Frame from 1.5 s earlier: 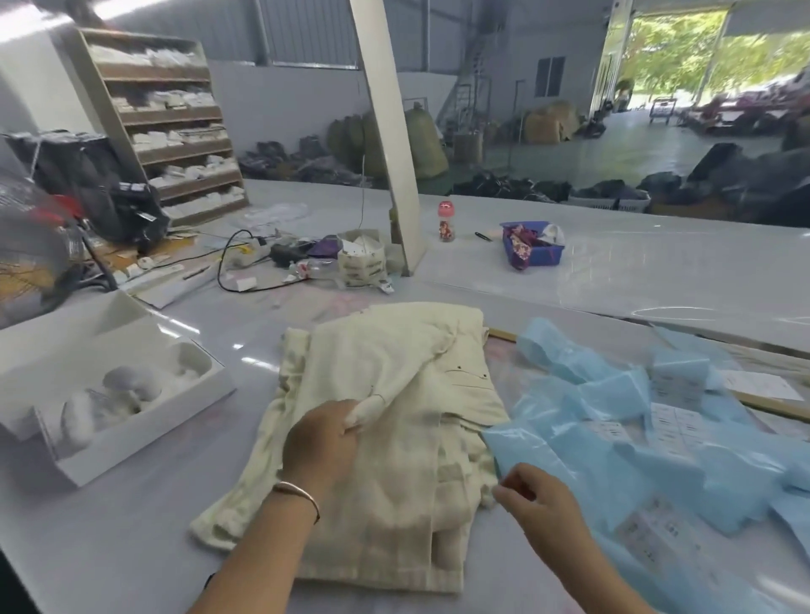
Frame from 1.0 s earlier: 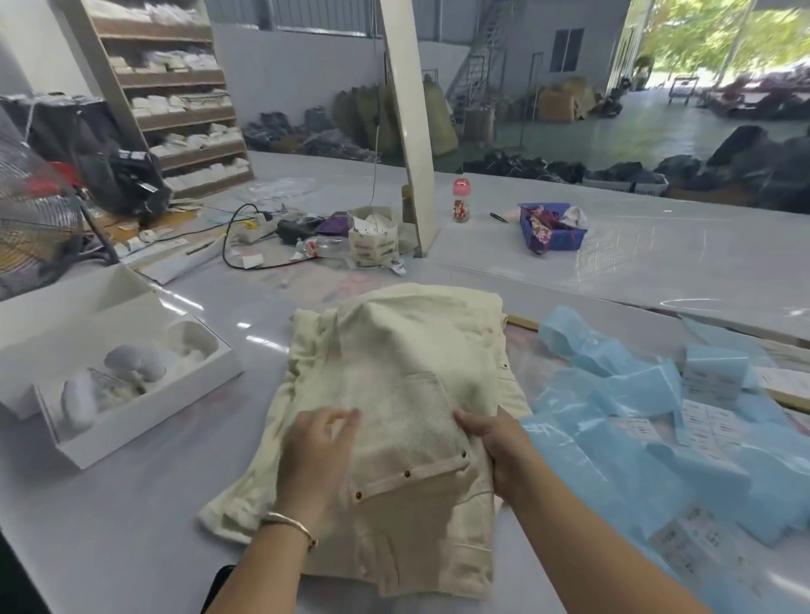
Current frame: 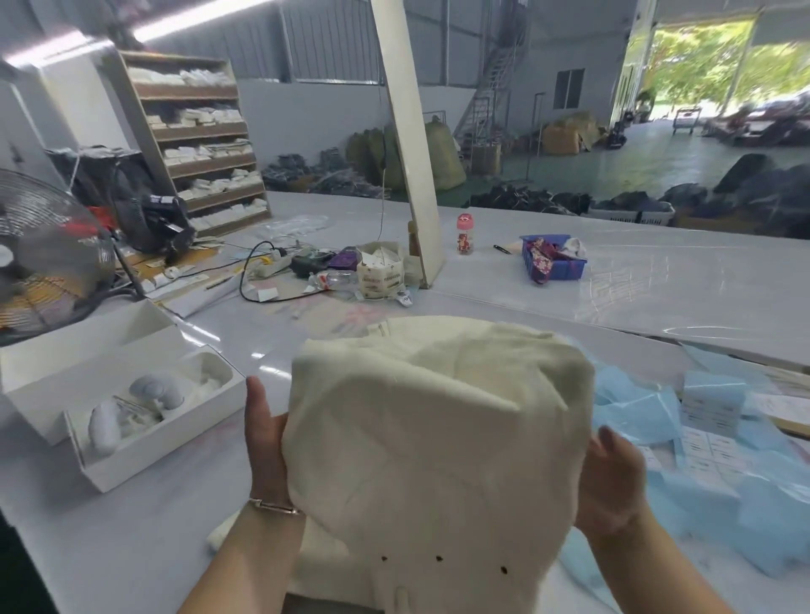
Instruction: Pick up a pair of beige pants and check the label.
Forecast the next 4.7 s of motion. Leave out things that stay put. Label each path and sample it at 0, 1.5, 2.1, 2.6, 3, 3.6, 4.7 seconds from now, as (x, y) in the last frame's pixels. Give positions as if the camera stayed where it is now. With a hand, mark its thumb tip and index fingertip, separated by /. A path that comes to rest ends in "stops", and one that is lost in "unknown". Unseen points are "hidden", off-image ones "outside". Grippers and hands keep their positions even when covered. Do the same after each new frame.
beige pants: (437, 462) (710, 564) outside outside outside outside outside

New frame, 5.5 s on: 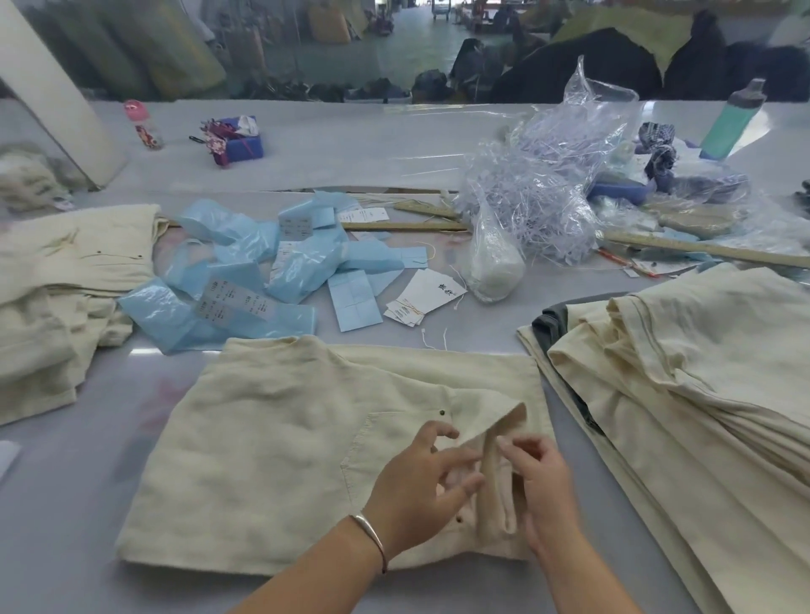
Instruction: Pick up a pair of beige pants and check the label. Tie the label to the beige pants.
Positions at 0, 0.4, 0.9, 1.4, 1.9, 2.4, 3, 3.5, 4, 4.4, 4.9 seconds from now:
beige pants: (335, 456) (404, 459) stops
small white sticker label: (215, 301) (215, 301) (215, 301) (183, 268) (175, 281) (182, 293) (130, 296) (279, 287) (368, 273) (380, 258) (394, 240)
left hand: (481, 475)/(482, 453) (248, 408)/(260, 404) (152, 331)/(134, 329) (167, 296)/(164, 286) (183, 279)/(176, 271) (172, 277)/(168, 278) (120, 288)/(105, 281) (266, 286)/(250, 270) (360, 279)/(362, 280) (433, 294)/(421, 240) (433, 296)/(424, 244)
right hand: (499, 442)/(506, 444) (341, 372)/(344, 364) (214, 311)/(235, 280) (200, 259)/(198, 265) (181, 266)/(183, 274) (182, 264)/(188, 278) (173, 250)/(196, 243) (281, 293)/(282, 291) (432, 288)/(439, 281) (432, 298)/(455, 285) (445, 279)/(452, 274)

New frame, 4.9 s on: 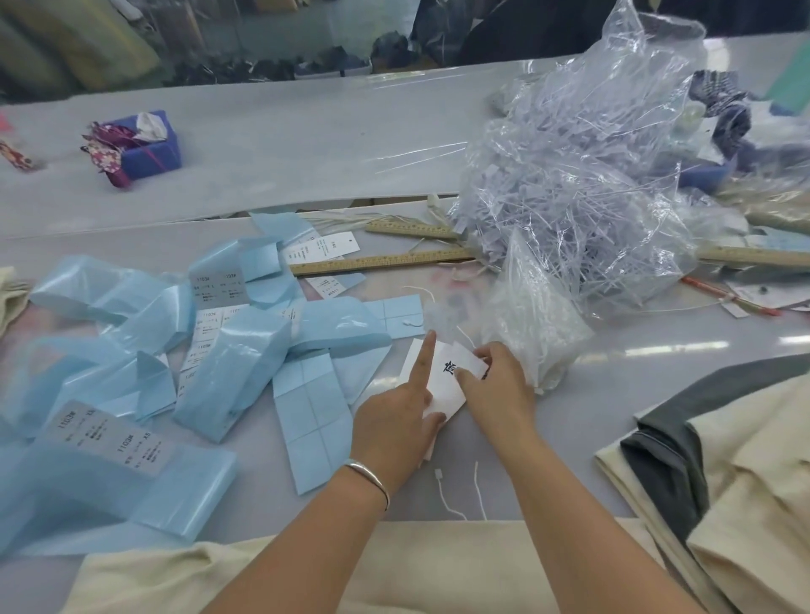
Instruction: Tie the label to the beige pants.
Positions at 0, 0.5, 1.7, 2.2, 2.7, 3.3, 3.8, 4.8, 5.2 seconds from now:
small white sticker label: (369, 335) (388, 295) hidden hidden hidden outside outside outside outside
white hang tag: (445, 376) (432, 373) (445, 318) outside outside outside outside outside outside
left hand: (446, 405)/(425, 334) (446, 371)/(401, 310) (301, 490)/(224, 413) outside/(78, 570) outside outside outside outside outside
right hand: (460, 368)/(470, 355) (452, 407)/(427, 367) (422, 381)/(439, 309) outside outside outside outside outside outside

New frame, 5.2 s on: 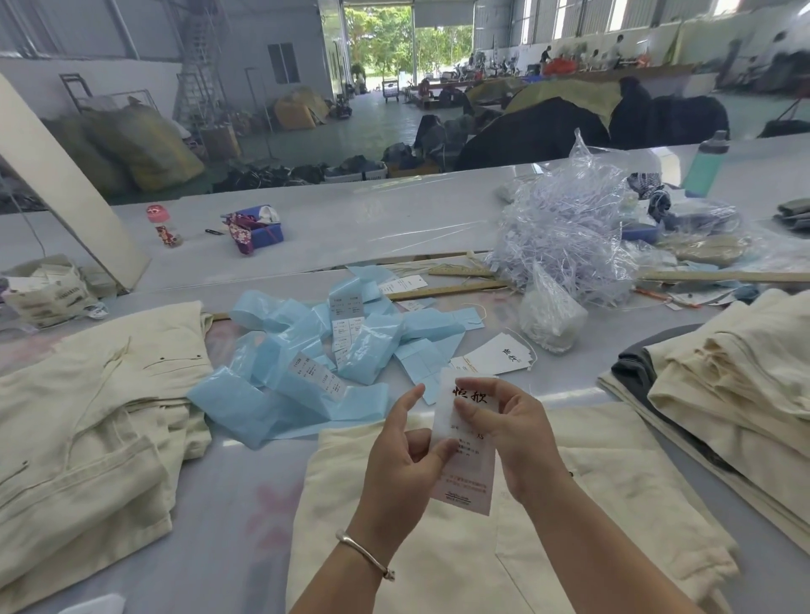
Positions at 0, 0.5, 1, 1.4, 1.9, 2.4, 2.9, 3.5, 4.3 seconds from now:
beige pants: (487, 538) (487, 538) (487, 538) (487, 538) (487, 538) (487, 538) (487, 538) (487, 538) (436, 496)
small white sticker label: (466, 443) (485, 434) (471, 433) (461, 432) (469, 444) (466, 465) hidden hidden hidden
white hang tag: (464, 443) (482, 441) (470, 437) (458, 427) (467, 442) (464, 460) (463, 467) (506, 534) hidden
white tag string: hidden hidden (533, 378) (532, 351) (475, 380) (472, 409) (469, 427) (530, 493) outside
left hand: (454, 439)/(430, 386) (481, 437)/(447, 391) (458, 405)/(466, 402) (457, 412)/(455, 402) (456, 397)/(469, 394) (454, 404)/(485, 406) (461, 423)/(464, 420) (511, 461)/(512, 469) (720, 587)/(699, 564)
right hand: (453, 400)/(456, 383) (492, 411)/(486, 400) (530, 393)/(541, 394) (527, 373)/(523, 379) (471, 394)/(474, 400) (470, 412)/(467, 418) (455, 431)/(452, 434) (529, 474)/(531, 440) (805, 471)/(807, 472)

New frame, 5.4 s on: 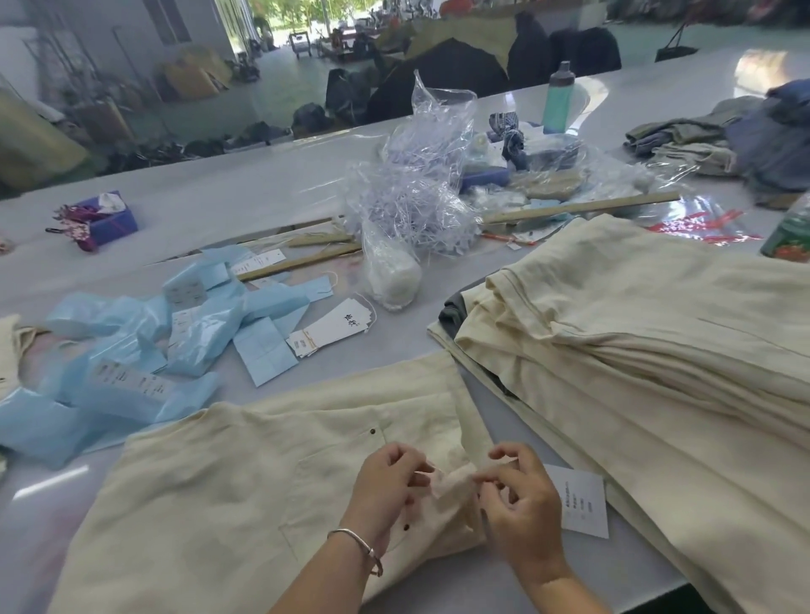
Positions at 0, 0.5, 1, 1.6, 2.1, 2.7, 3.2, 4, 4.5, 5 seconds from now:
beige pants: (278, 494) (280, 484) (281, 476) (282, 490) (282, 490) (282, 490) (282, 490) (282, 490) (253, 518) (294, 489)
white hang tag: (572, 500) (573, 499) (557, 494) (571, 492) (512, 510) (511, 507) (512, 504) (485, 516) hidden hidden
white tag string: (471, 476) (477, 484) (477, 478) (489, 476) (493, 470) (491, 474) (494, 475) hidden hidden hidden
left hand: (423, 457)/(427, 463) (462, 464)/(464, 465) (459, 453)/(462, 457) (483, 468)/(485, 471) (490, 466)/(491, 470) (492, 471)/(490, 476) (494, 477)/(491, 479) (271, 477)/(279, 472) (150, 568)/(93, 578) (265, 415)/(246, 393)
right hand: (485, 481)/(472, 479) (490, 483)/(498, 439) (493, 517)/(498, 507) (500, 481)/(495, 481) (496, 475)/(493, 468) (497, 477)/(494, 473) (496, 479)/(502, 452) (366, 429)/(363, 389) (309, 452)/(334, 405) (436, 431)/(472, 402)

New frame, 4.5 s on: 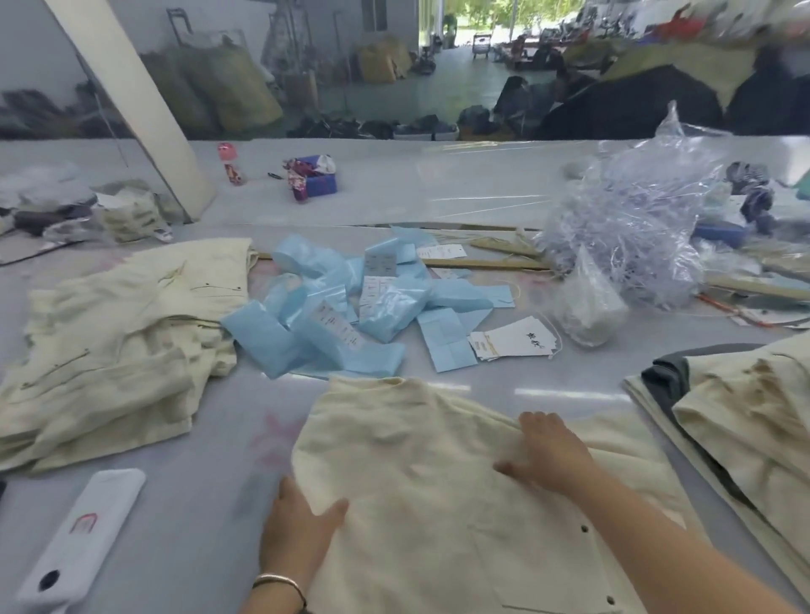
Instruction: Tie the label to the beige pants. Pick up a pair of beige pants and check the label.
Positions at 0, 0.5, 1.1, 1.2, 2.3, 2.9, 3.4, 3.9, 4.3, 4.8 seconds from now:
beige pants: (462, 506) (739, 561) outside outside hidden hidden hidden hidden hidden hidden
beige pants: (120, 354) (120, 354) (120, 354) (120, 354) (120, 354) (140, 350) (135, 351) (130, 349) (146, 332) (107, 211)
left hand: (344, 501)/(298, 486) (549, 429)/(533, 400) outside outside (68, 349)/(65, 347) (107, 323)/(121, 305) (75, 328)/(76, 331) (34, 297)/(34, 316) (46, 285)/(63, 281) outside
right hand: (493, 460)/(519, 423) (808, 543)/outside unknown

